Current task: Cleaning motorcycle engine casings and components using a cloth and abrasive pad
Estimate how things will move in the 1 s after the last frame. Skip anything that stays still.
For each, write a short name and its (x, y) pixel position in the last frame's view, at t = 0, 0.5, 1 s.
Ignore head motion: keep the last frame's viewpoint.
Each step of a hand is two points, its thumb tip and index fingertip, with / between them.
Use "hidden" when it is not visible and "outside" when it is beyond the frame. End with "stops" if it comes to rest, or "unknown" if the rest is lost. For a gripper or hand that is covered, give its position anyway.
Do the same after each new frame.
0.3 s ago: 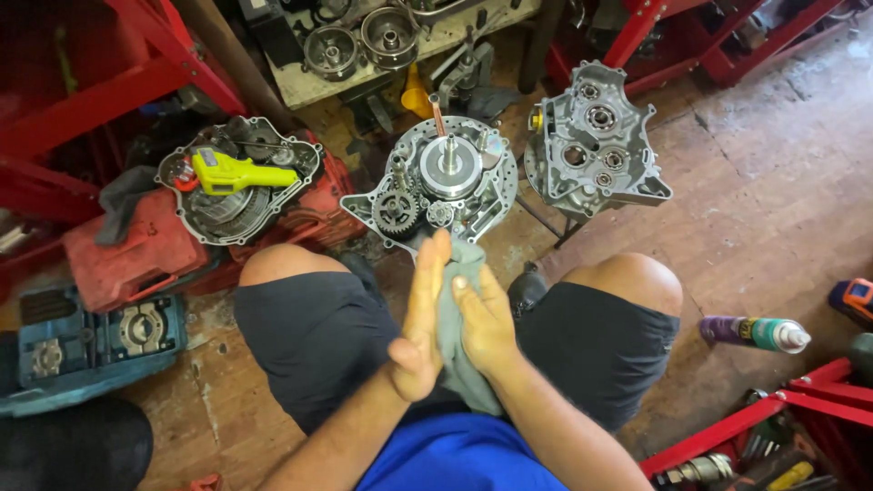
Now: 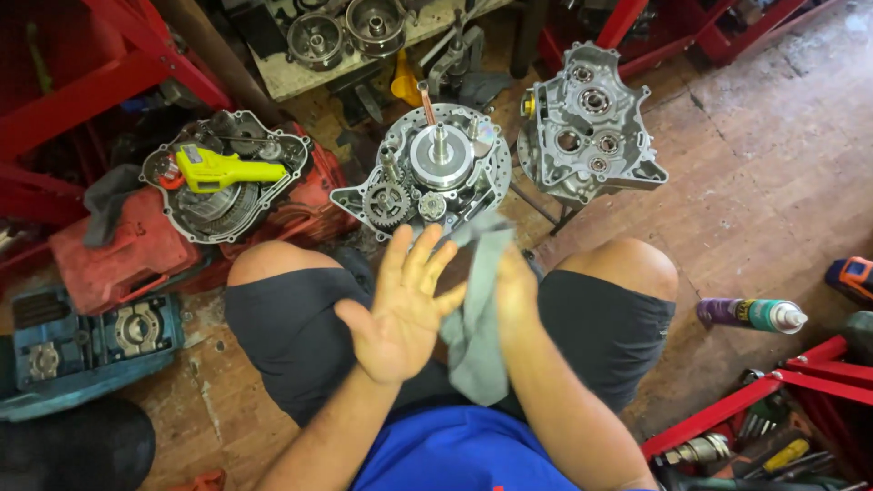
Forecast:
grey cloth rag: (479, 311) (397, 300) (29, 250)
left hand: (339, 308)/(407, 226) (375, 284)/(398, 294) outside
right hand: (496, 244)/(482, 246) (393, 342)/(400, 320) (440, 301)/(445, 258)

